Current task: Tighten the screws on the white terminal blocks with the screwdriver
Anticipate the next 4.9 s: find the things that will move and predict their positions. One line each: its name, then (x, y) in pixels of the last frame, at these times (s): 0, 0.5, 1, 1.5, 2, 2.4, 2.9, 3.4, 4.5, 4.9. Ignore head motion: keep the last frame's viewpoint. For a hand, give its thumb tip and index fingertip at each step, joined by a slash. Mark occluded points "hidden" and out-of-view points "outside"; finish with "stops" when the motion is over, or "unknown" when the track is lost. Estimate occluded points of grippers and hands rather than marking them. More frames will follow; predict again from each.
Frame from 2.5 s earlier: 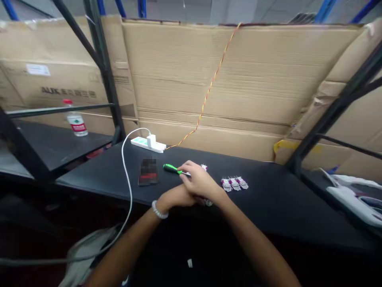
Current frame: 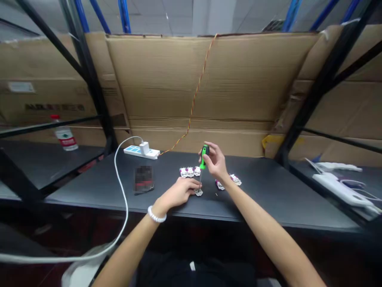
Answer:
green and black screwdriver: (203, 164) (203, 169) (214, 173) (226, 179) (224, 179) (224, 179) (225, 178) (226, 178) (246, 172) (262, 170)
white terminal block: (199, 192) (199, 195) (212, 201) (211, 202) (211, 200) (211, 199) (210, 199) (211, 198) (207, 194) (208, 194)
left hand: (196, 191)/(203, 191) (197, 195)/(204, 194) (205, 203)/(218, 201) (206, 202)/(219, 202) (208, 201)/(219, 201) (209, 203)/(219, 203) (211, 203)/(215, 203) (212, 202)/(213, 203) (206, 195)/(207, 198) (209, 190)/(210, 195)

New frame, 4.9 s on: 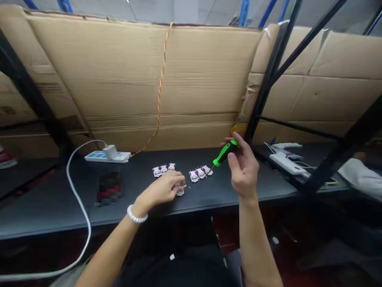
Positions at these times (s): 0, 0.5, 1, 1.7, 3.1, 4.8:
green and black screwdriver: (219, 159) (221, 159) (224, 158) (225, 159) (184, 202) (186, 202)
white terminal block: (180, 190) (183, 190) (180, 192) hidden (183, 176) (183, 176)
left hand: (181, 186)/(182, 191) (185, 184)/(190, 189) (180, 194)/(188, 191) (183, 187)/(192, 190) (193, 202)/(183, 203) (194, 199)/(188, 201)

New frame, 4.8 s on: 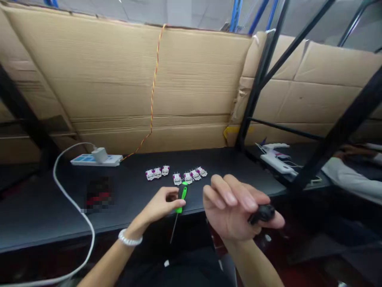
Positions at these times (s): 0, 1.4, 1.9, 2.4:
small black gadget: (263, 214) hidden hidden (219, 248)
right hand: (286, 224)/(265, 205) outside/(220, 271) (238, 260)/(204, 257) (237, 286)/(221, 235)

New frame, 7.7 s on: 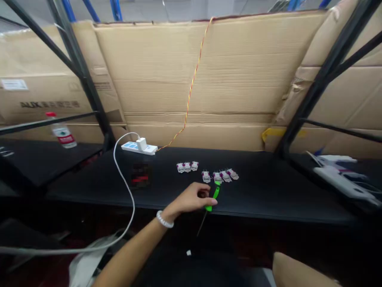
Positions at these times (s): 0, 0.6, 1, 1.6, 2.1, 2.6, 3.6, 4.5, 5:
green and black screwdriver: (211, 203) (211, 203) (218, 214) (239, 209) (293, 196) (284, 190) (282, 191) (276, 190) (279, 189)
left hand: (220, 203)/(204, 201) (219, 203)/(204, 201) (227, 215)/(217, 214) (233, 209)/(232, 202) (227, 196)/(222, 173) (236, 197)/(240, 175) (233, 179)/(239, 176) (233, 179)/(236, 179) (234, 179)/(239, 169)

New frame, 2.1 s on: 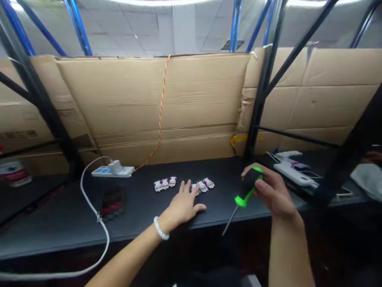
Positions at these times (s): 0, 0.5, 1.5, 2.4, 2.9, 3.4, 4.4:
green and black screwdriver: (244, 197) (237, 193) (236, 194) (232, 194) (235, 192) (242, 180) (197, 187)
white terminal block: (173, 182) (173, 182) (173, 182) (173, 182) (173, 182) (172, 183) (185, 213)
left hand: (205, 208)/(199, 185) (212, 207)/(214, 184) (210, 189)/(216, 184) (210, 188)/(213, 188) (210, 188)/(214, 178) (170, 191)/(177, 181) (191, 221)/(189, 212)
right hand: (253, 179)/(243, 177) (244, 179)/(238, 178) (243, 179)/(236, 180) (237, 180)/(233, 181) (242, 177)/(235, 176) (251, 162)/(248, 153) (199, 174)/(197, 166)

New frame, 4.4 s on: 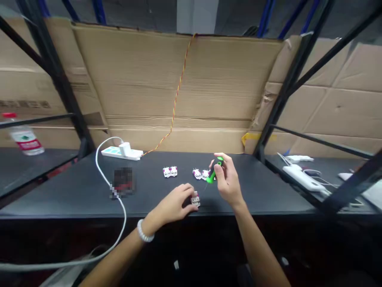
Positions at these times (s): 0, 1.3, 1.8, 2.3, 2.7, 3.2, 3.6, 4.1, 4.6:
right hand: (215, 165)/(213, 157) (212, 170)/(209, 156) (209, 171)/(209, 160) (213, 169)/(210, 155) (215, 169)/(210, 155) (209, 170)/(209, 156) (209, 171)/(210, 156) stops

